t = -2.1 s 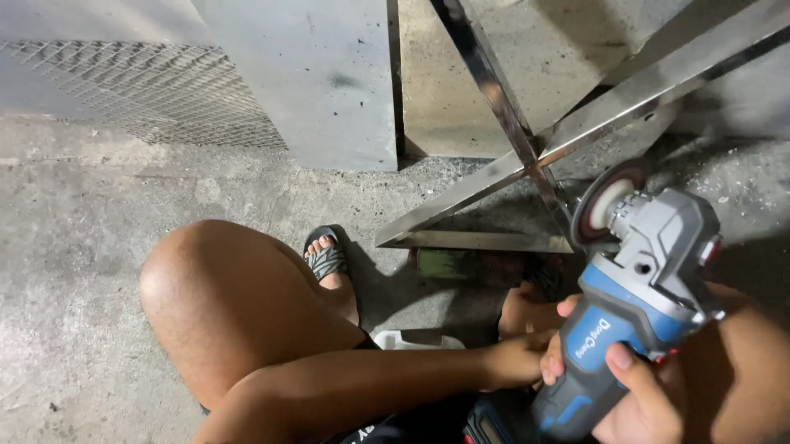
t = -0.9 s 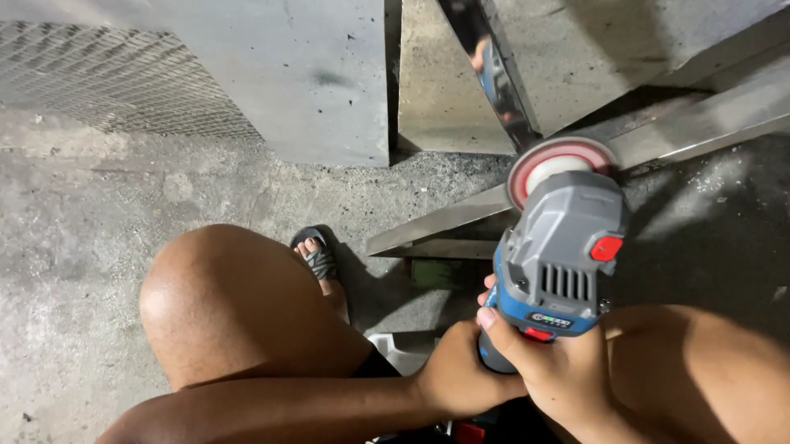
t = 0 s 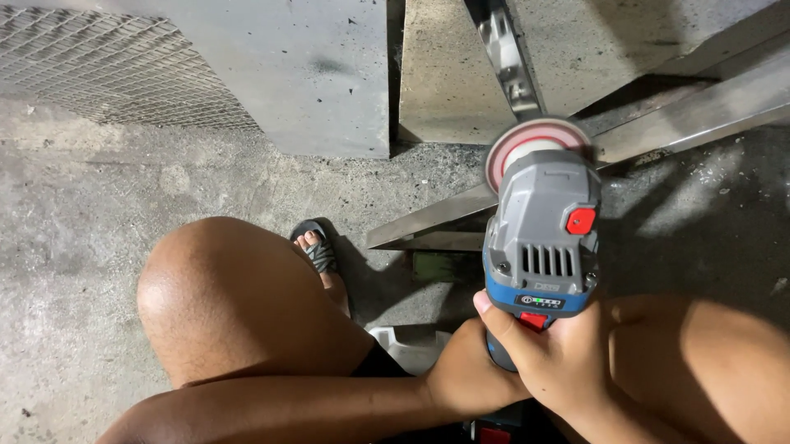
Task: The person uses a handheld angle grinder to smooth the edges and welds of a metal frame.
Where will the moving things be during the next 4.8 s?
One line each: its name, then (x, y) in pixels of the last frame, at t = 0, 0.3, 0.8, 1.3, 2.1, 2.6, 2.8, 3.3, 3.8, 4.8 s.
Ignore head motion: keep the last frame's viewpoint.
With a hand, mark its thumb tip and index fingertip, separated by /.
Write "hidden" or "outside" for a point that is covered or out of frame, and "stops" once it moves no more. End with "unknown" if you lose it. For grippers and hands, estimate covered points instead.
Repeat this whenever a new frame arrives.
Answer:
blue and gray cordless angle grinder: (541, 250) (543, 245) (542, 237) (541, 234) (543, 245) (537, 236) (535, 232) (538, 224) (536, 232) (548, 221)
left hand: (539, 379)/(540, 325) (541, 380)/(541, 325) (537, 368)/(537, 316) (535, 362)/(536, 315) (534, 370)/(534, 325) (534, 362)/(537, 312) (534, 359)/(537, 309) (533, 355)/(536, 306) (538, 360)/(539, 307) (539, 357)/(535, 303)
right hand: (488, 303)/(509, 276) (487, 305)/(503, 278) (481, 300)/(494, 267) (481, 293)/(496, 256) (489, 303)/(501, 267) (482, 295)/(499, 264) (482, 294)/(500, 258) (481, 289)/(502, 247) (483, 295)/(495, 262) (485, 289)/(503, 251)

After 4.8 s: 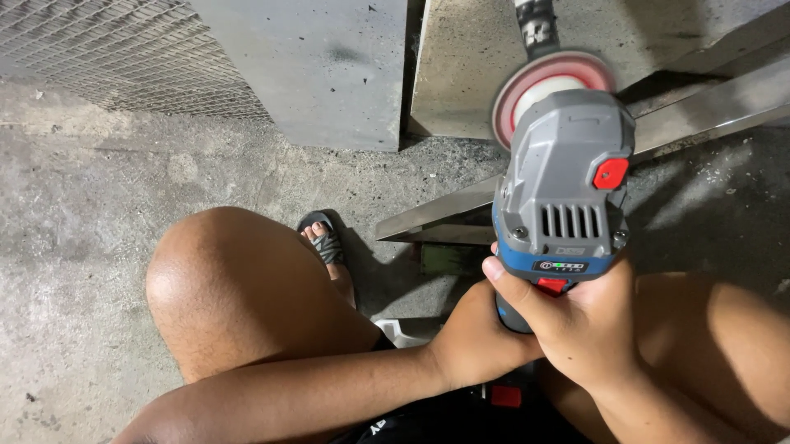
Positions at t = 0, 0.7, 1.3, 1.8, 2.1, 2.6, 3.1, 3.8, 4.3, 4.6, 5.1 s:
blue and gray cordless angle grinder: (560, 207) (551, 227) (552, 220) (553, 225) (552, 232) (563, 245) (563, 239) (558, 226) (548, 224) (549, 227) (549, 235)
left hand: (547, 344)/(543, 291) (542, 356)/(541, 306) (544, 352)/(544, 302) (544, 355)/(543, 308) (544, 361)/(540, 320) (542, 373)/(535, 337) (548, 369)/(543, 334) (557, 351)/(553, 297) (551, 351)/(549, 306) (549, 357)/(545, 319) (546, 363)/(539, 335)
right hand: (498, 273)/(517, 235) (495, 287)/(507, 253) (496, 283)/(511, 246) (499, 286)/(514, 250) (502, 291)/(510, 265) (516, 296)/(524, 267) (513, 295)/(523, 275) (506, 287)/(517, 265) (502, 284)/(513, 257) (504, 287)/(514, 263) (504, 294)/(516, 267)

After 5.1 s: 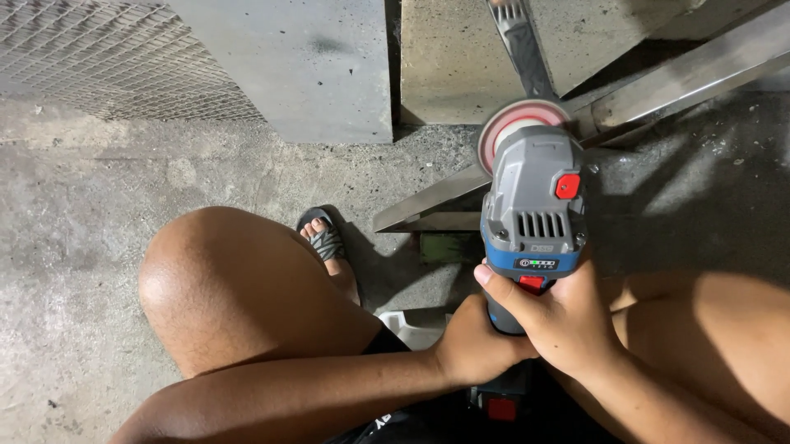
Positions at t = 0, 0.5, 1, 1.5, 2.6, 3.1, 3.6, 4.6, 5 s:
blue and gray cordless angle grinder: (533, 216) (537, 216) (542, 207) (542, 214) (535, 200) (530, 190) (520, 185) (529, 192) (523, 186)
left hand: (539, 346)/(533, 318) (539, 348)/(531, 317) (543, 339)/(535, 303) (536, 348)/(533, 321) (541, 337)/(537, 297) (535, 327)/(534, 290) (534, 322)/(530, 279) (537, 331)/(530, 290) (531, 322)/(529, 284)
right hand: (488, 278)/(499, 250) (491, 276)/(502, 249) (493, 271)/(503, 244) (495, 277)/(501, 237) (483, 271)/(490, 247) (478, 262)/(500, 210) (471, 257)/(490, 215) (478, 261)/(491, 223) (473, 258)/(487, 221)

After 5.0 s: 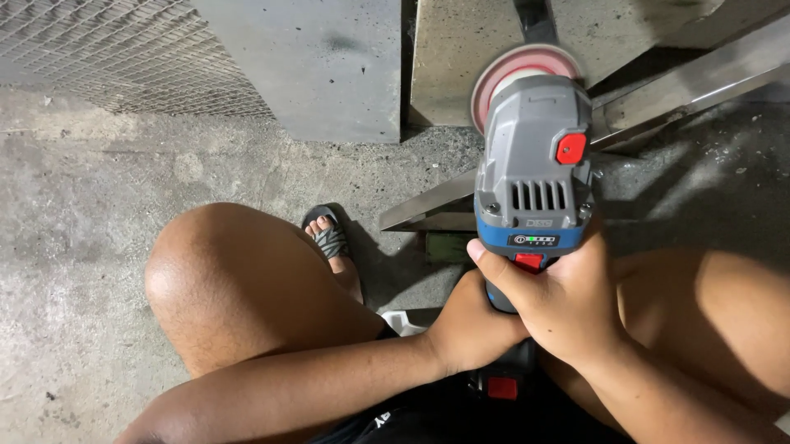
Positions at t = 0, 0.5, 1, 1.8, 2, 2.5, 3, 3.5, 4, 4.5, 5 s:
blue and gray cordless angle grinder: (532, 186) (538, 180) (544, 193) (558, 219) (562, 221) (572, 229) (558, 228) (556, 222) (551, 220) (552, 210) (550, 203)
left hand: (537, 320)/(535, 283) (542, 322)/(536, 282) (547, 337)/(540, 298) (543, 351)/(538, 319) (545, 351)/(541, 318) (563, 374)/(557, 336) (565, 375)/(559, 335) (570, 364)/(563, 324) (567, 358)/(563, 316) (563, 350)/(557, 307) (557, 343)/(551, 299)
right hand: (483, 254)/(498, 218) (486, 248)/(500, 219) (493, 261)/(503, 225) (503, 274)/(579, 213) (510, 274)/(586, 213) (520, 282)/(617, 199) (508, 286)/(609, 208) (505, 274)/(608, 198) (504, 271)/(602, 191) (502, 256)/(610, 173) (497, 252)/(607, 163)

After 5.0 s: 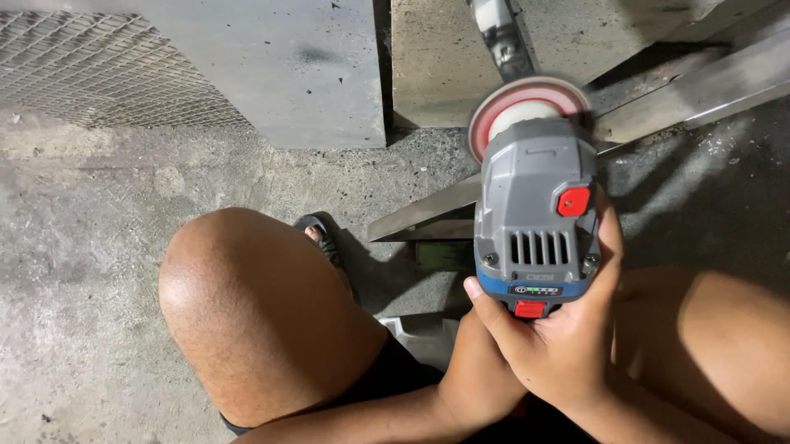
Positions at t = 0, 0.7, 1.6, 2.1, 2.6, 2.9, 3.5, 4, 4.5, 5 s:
left hand: (547, 370)/(541, 321) (544, 363)/(538, 313) (542, 364)/(536, 309) (545, 361)/(537, 305) (544, 358)/(535, 301) (544, 361)/(530, 303) (544, 360)/(529, 303) (543, 358)/(525, 296) (538, 353)/(529, 292) (536, 348)/(527, 290)
right hand: (479, 289)/(588, 202) (476, 288)/(588, 199) (479, 293)/(583, 207) (482, 298)/(578, 215) (486, 300)/(576, 217) (490, 300)/(580, 217) (486, 298)/(577, 217) (483, 294)/(581, 212) (478, 289)/(582, 205) (474, 286)/(584, 198)

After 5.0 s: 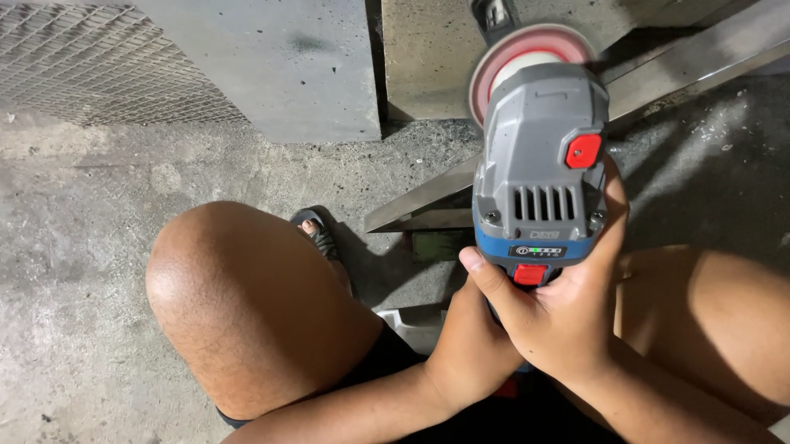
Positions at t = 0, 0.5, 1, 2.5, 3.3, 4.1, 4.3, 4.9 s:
blue and gray cordless angle grinder: (538, 187) (535, 193) (534, 200) (546, 213) (542, 206) (543, 199) (540, 202) (542, 208)
left hand: (538, 322)/(528, 266) (540, 327)/(530, 271) (541, 331)/(535, 275) (545, 347)/(527, 289) (542, 342)/(529, 280) (546, 336)/(532, 273) (547, 337)/(537, 278) (544, 343)/(532, 285)
right hand: (476, 257)/(586, 161) (478, 261)/(578, 168) (479, 265)/(574, 175) (495, 275)/(576, 194) (492, 270)/(579, 188) (493, 268)/(587, 178) (491, 269)/(582, 180) (495, 273)/(579, 191)

